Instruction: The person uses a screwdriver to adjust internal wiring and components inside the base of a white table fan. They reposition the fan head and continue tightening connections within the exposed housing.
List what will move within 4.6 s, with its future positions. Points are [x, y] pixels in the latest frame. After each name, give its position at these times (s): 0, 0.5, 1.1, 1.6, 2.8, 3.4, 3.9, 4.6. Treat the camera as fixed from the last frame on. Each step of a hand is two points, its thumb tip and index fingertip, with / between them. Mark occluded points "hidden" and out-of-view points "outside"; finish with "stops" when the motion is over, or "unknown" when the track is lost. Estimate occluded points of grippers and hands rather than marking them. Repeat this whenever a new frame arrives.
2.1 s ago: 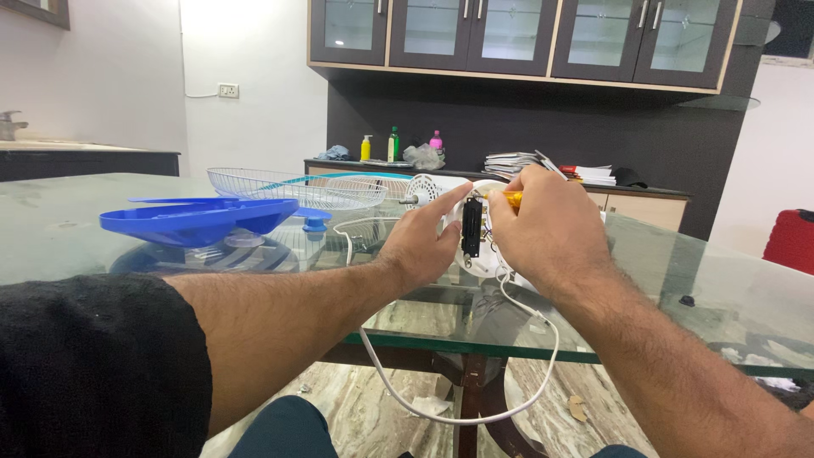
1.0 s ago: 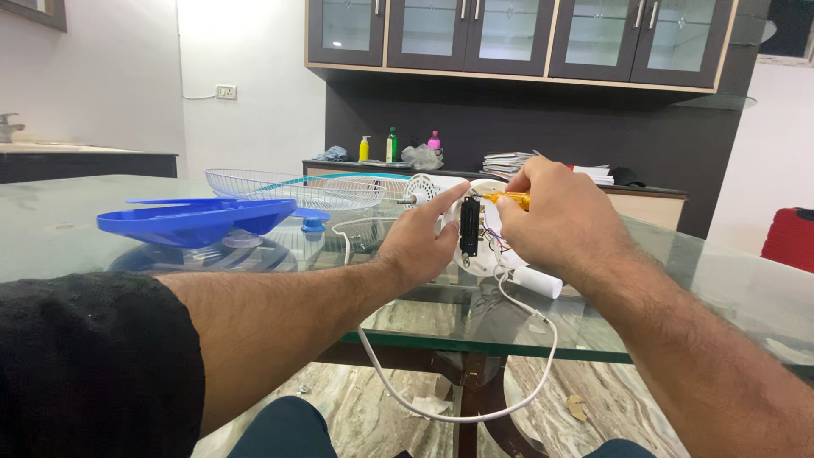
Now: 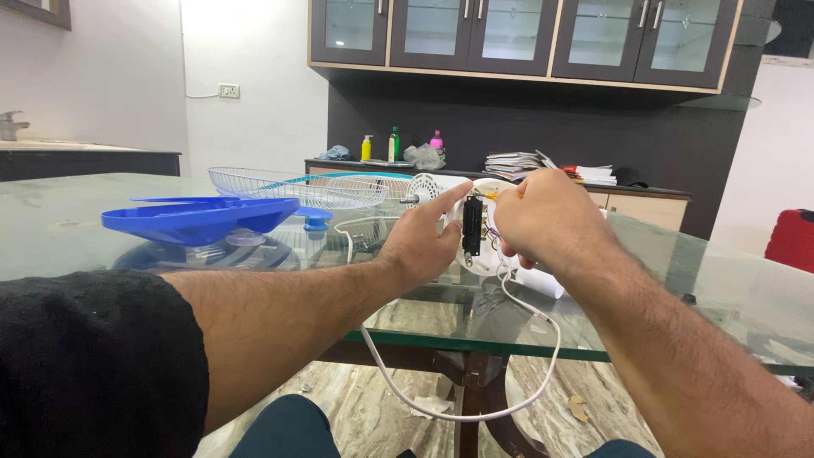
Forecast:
right hand: [509, 205]/[509, 232] [507, 205]/[520, 204] [501, 204]/[521, 199] [500, 203]/[516, 210] [505, 207]/[525, 185] [502, 205]/[499, 214] [497, 207]/[479, 213] [488, 204]/[496, 217]

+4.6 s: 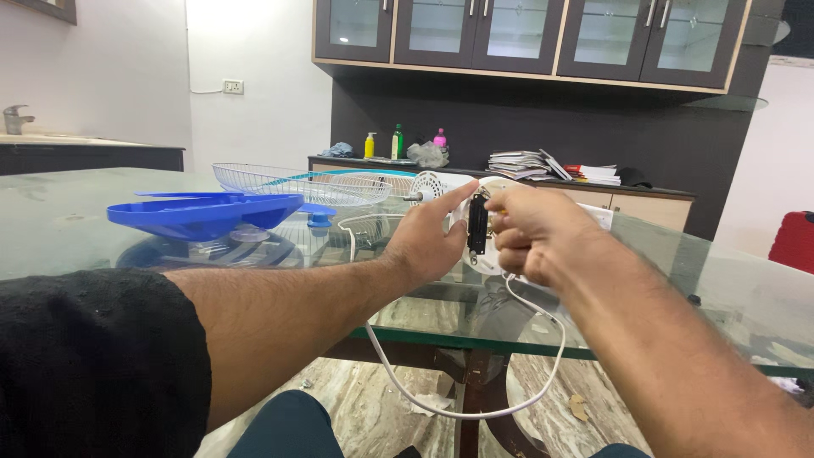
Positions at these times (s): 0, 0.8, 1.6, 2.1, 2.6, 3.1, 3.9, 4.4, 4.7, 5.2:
yellow screwdriver: [488, 198] hidden [493, 204] [490, 205] [488, 206] [526, 214] [502, 233] stops
white table fan body: [488, 228] [496, 231] [487, 217] [518, 196] [518, 197] [501, 222] stops
left hand: [461, 225]/[473, 180] [462, 228]/[460, 192] [459, 229]/[459, 192] [459, 228]/[458, 195] [468, 224]/[466, 193] [451, 223]/[446, 193] [454, 226]/[442, 199] [466, 229]/[440, 221] stops
right hand: [492, 202]/[501, 215] [494, 216]/[502, 232] [499, 198]/[484, 202] [494, 203]/[482, 198] [488, 204]/[470, 205] [517, 223]/[509, 233] [494, 243]/[491, 258] [495, 245]/[494, 258] [493, 245]/[492, 258] [493, 247]/[494, 265]

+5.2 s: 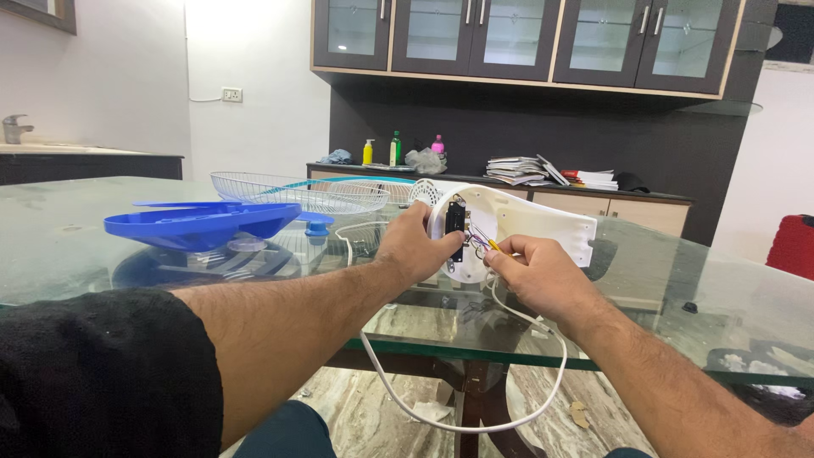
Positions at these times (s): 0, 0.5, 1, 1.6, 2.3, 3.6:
yellow screwdriver: [493, 244] [488, 244] [497, 229] [503, 223] [497, 220] [495, 226]
white table fan body: [497, 226] [497, 227] [494, 233] [492, 233] [494, 232] [482, 234]
left hand: [461, 239]/[436, 230] [460, 235]/[435, 233] [456, 223]/[447, 210] [458, 228]/[451, 207] [463, 231]/[451, 212] [485, 230]/[464, 203]
right hand: [489, 255]/[490, 272] [489, 252]/[488, 269] [500, 241]/[499, 229] [506, 233]/[499, 221] [504, 234]/[499, 224] [490, 218]/[472, 229]

